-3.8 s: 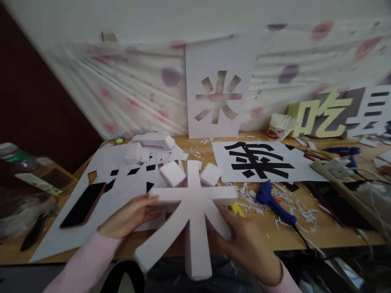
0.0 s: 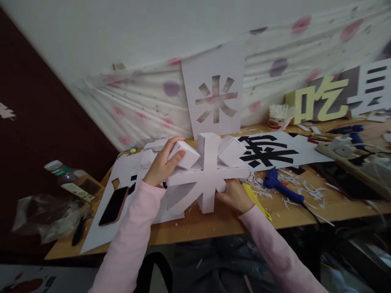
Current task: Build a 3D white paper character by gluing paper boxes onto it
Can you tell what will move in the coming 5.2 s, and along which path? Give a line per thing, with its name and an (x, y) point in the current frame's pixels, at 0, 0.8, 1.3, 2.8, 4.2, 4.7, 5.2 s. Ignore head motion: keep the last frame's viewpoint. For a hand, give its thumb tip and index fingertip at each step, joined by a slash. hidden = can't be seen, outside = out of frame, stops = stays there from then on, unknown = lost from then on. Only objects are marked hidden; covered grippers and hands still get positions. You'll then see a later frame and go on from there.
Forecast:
white 3D paper character 米: (208, 175) (211, 176) (210, 179) (215, 191) (205, 170) (206, 171) (210, 175)
left hand: (184, 150)/(184, 140) (191, 150)/(190, 139) (151, 153)/(173, 147) (187, 218)/(178, 180) (158, 139)/(167, 141) (176, 154)/(165, 140) (193, 152)/(186, 143)
right hand: (215, 189)/(211, 179) (216, 191)/(211, 176) (216, 193)/(212, 177) (219, 200)/(214, 187) (214, 184)/(212, 171) (214, 185)/(212, 174) (215, 191)/(212, 177)

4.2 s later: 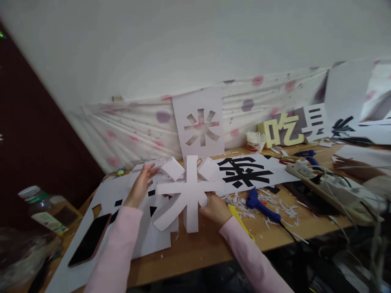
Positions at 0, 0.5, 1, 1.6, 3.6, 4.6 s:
white 3D paper character 米: (191, 191) (192, 192) (195, 197) (196, 198) (192, 195) (190, 193)
left hand: (148, 163)/(156, 164) (163, 177)/(154, 163) (178, 175)/(173, 166) (180, 176)/(174, 167) (165, 168)/(165, 161) (163, 177)/(156, 164)
right hand: (200, 205)/(199, 193) (200, 206)/(198, 195) (201, 212)/(198, 198) (202, 213)/(198, 199) unknown

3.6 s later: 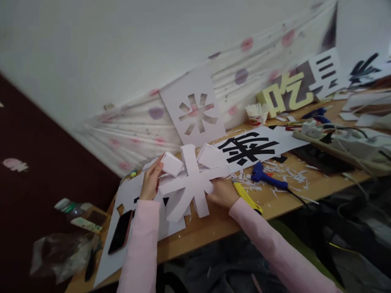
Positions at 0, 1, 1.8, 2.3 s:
left hand: (162, 162)/(163, 155) (162, 170)/(154, 160) (160, 168)/(157, 164) (159, 169)/(157, 164)

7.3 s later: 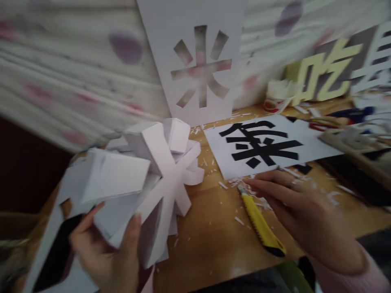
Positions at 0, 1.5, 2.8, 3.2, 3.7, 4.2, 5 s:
white 3D paper character 米: (162, 179) (144, 189) (124, 195) (122, 197) (125, 198) (113, 197) (161, 186)
left hand: (135, 213)/(96, 207) (137, 219)/(100, 210) (136, 225)/(97, 214) (136, 226)/(98, 215) (137, 226)/(100, 215) (126, 219)/(68, 187) (112, 197)/(81, 173)
right hand: (258, 190)/(240, 184) (158, 193)/(134, 207) (152, 199)/(141, 223) (148, 201)/(150, 228) (150, 198)/(154, 226) (150, 200)/(138, 217) (173, 175)/(192, 141)

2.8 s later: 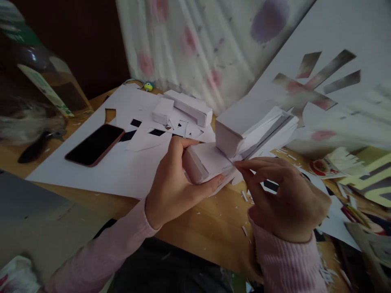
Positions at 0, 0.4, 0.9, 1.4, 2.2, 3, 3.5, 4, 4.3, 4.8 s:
white 3D paper character 米: (241, 151) (240, 151) (243, 153) (252, 147) (266, 166) (236, 159) (257, 158) (227, 159) (235, 158) (254, 147)
left hand: (223, 178)/(199, 147) (224, 179)/(201, 148) (227, 181)/(204, 150) (235, 170)/(223, 111) (257, 147)/(270, 112) unknown
right hand: (247, 170)/(247, 182) (244, 168)/(256, 192) (246, 168)/(262, 193) (254, 170)/(251, 177) (255, 162)/(297, 149) (243, 161)/(266, 151) (252, 163)/(268, 149) (248, 158)/(263, 148) (245, 157)/(257, 146) (249, 172)/(250, 168)

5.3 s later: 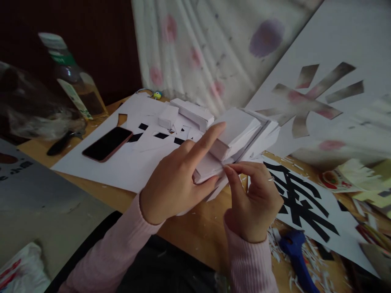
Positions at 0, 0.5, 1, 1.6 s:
left hand: (222, 176)/(225, 124) (221, 178)/(226, 126) (209, 172)/(212, 122) (219, 177)/(220, 126)
right hand: (231, 167)/(229, 169) (231, 166)/(230, 170) (235, 172)/(236, 174) (229, 167)/(226, 184)

